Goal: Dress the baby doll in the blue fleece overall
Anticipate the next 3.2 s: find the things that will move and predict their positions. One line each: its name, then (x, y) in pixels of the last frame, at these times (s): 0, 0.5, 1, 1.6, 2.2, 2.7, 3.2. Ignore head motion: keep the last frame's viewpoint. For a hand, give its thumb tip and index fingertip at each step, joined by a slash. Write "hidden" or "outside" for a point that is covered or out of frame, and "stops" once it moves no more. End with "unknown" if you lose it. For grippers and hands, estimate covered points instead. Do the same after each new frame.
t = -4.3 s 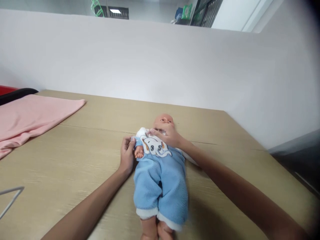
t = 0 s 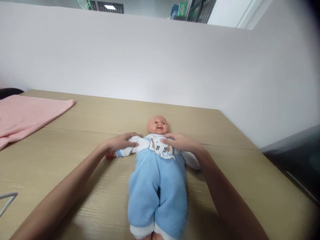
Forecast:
baby doll: (159, 164) (158, 167) (158, 168) (157, 169) (158, 171) (157, 170) (156, 169)
left hand: (140, 145)/(142, 141) (131, 154)/(132, 144) (134, 149)/(135, 137) (182, 154)/(179, 151) (189, 152)/(183, 150) (177, 146)/(173, 144) (175, 145)/(169, 146)
right hand: (159, 140)/(160, 144) (170, 147)/(171, 150) (196, 167)/(195, 155) (204, 160)/(206, 151) (180, 161)/(178, 155) (186, 149)/(183, 150) (183, 146)/(182, 151)

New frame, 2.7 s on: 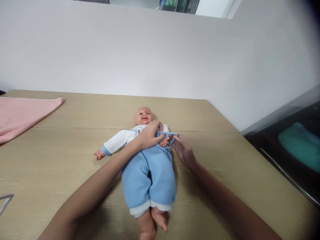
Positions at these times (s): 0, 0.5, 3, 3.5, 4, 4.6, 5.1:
blue fleece overall: (149, 169) (149, 168) (149, 168) (149, 166) (149, 166) (148, 168) (145, 162)
left hand: (165, 134)/(161, 132) (163, 133)/(158, 135) (152, 129)/(154, 127) (152, 138)/(151, 132) (133, 149)/(131, 142) (129, 145)/(126, 150) (126, 142)/(126, 142)
right hand: (173, 136)/(171, 137) (171, 133)/(170, 138) (184, 137)/(183, 134) (181, 139)/(181, 137) (187, 139)/(185, 136) (166, 138)/(164, 143) (161, 145)/(162, 139)

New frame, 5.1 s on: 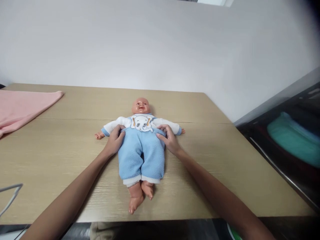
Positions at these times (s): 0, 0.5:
left hand: (125, 131)/(125, 132) (150, 128)/(153, 124)
right hand: (157, 133)/(158, 129) (178, 137)/(182, 125)

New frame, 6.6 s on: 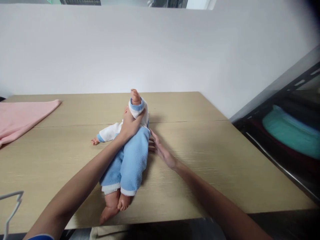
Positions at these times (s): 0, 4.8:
baby doll: (130, 147) outside
blue fleece overall: (129, 159) (159, 233)
right hand: (156, 138)/(148, 131) (130, 229)/(127, 221)

